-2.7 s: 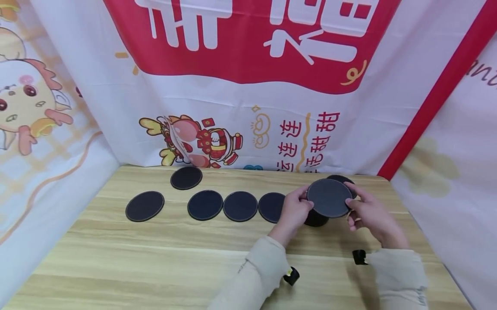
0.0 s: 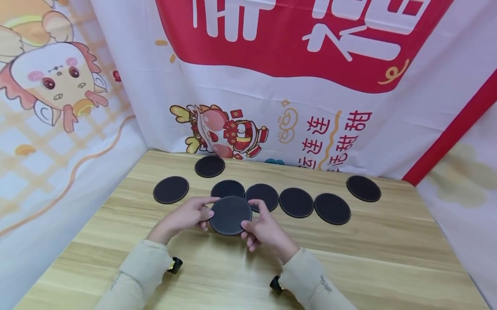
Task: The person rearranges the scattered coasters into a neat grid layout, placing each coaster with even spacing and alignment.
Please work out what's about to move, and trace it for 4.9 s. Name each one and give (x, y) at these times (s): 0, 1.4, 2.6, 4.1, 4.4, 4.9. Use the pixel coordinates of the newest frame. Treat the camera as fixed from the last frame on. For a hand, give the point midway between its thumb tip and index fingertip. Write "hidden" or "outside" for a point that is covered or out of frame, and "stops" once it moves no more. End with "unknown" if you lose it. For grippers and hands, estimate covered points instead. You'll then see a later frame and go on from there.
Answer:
round black coaster: (231, 215) (215, 234) stops
round black coaster: (171, 189) (171, 189) (171, 189) (178, 191) (178, 191) (184, 182)
left hand: (213, 205) (197, 228) (193, 218) (167, 188) (161, 186) (167, 179)
right hand: (241, 211) (225, 232) (241, 218) (185, 185) (187, 185) (198, 177)

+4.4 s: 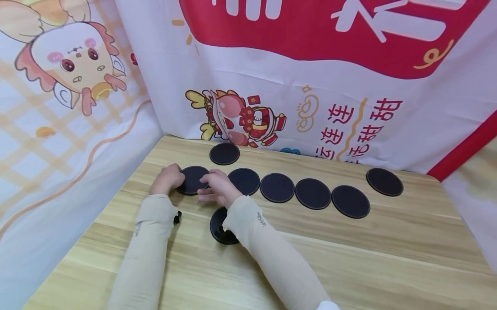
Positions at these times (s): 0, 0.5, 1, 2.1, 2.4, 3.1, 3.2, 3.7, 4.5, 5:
round black coaster: (193, 180) (199, 171) (212, 164) (249, 185) (257, 194) (270, 219) (271, 222) (273, 229) stops
left hand: (176, 174) (183, 167) (195, 160) (230, 178) (238, 187) (254, 210) (256, 215) (258, 221) stops
right hand: (202, 174) (213, 166) (223, 158) (258, 179) (266, 188) (279, 212) (279, 215) (281, 221) stops

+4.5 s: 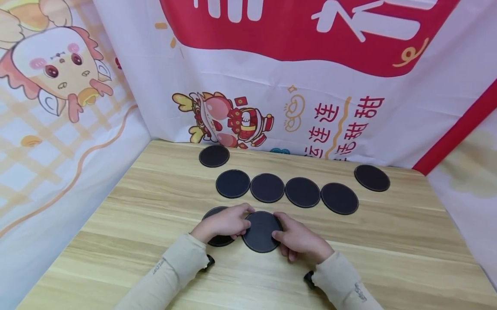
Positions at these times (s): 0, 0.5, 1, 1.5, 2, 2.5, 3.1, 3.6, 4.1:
round black coaster: (214, 156) (214, 156) (214, 156) (214, 156) (214, 156) (216, 155) (215, 149) (218, 144) (226, 144)
left hand: (249, 218) (250, 218) (241, 205) (207, 163) (196, 152) (203, 154) (201, 150) (203, 140) (210, 141)
right hand: (268, 222) (267, 223) (268, 211) (246, 166) (229, 152) (226, 149) (227, 144) (230, 140) (235, 139)

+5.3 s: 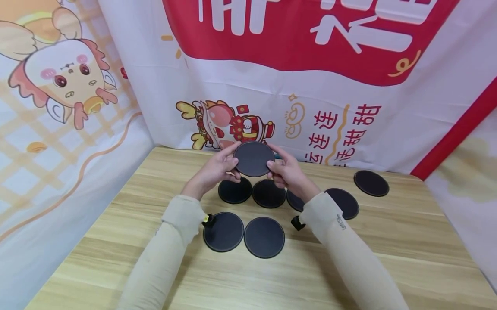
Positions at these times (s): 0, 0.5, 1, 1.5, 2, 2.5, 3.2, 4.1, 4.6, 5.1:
round black coaster: (254, 159) (269, 173) (285, 194) (299, 216) (311, 232) (311, 241) (308, 244) stops
left hand: (236, 150) (251, 164) (268, 185) (283, 207) (296, 223) (296, 233) (297, 232) (304, 235) (326, 197) (343, 175)
right hand: (264, 151) (280, 166) (294, 187) (308, 211) (320, 226) (320, 234) (316, 235) (317, 235) (344, 214) (377, 187)

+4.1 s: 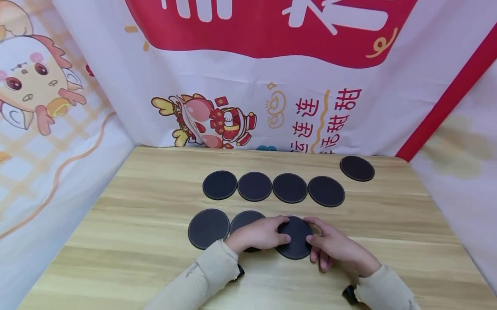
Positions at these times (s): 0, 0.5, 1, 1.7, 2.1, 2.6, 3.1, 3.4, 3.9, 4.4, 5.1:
round black coaster: (357, 168) (357, 168) (358, 169) (334, 164) (328, 163) (328, 156) (333, 158) (336, 159) (338, 175) (342, 196) (342, 229)
left hand: (288, 227) (309, 188) (327, 164) (324, 162) (315, 158) (309, 151) (312, 152) (317, 155) (319, 167) (322, 187) (323, 219)
right hand: (302, 227) (327, 205) (362, 174) (338, 170) (337, 162) (335, 154) (339, 156) (342, 157) (346, 170) (350, 190) (352, 223)

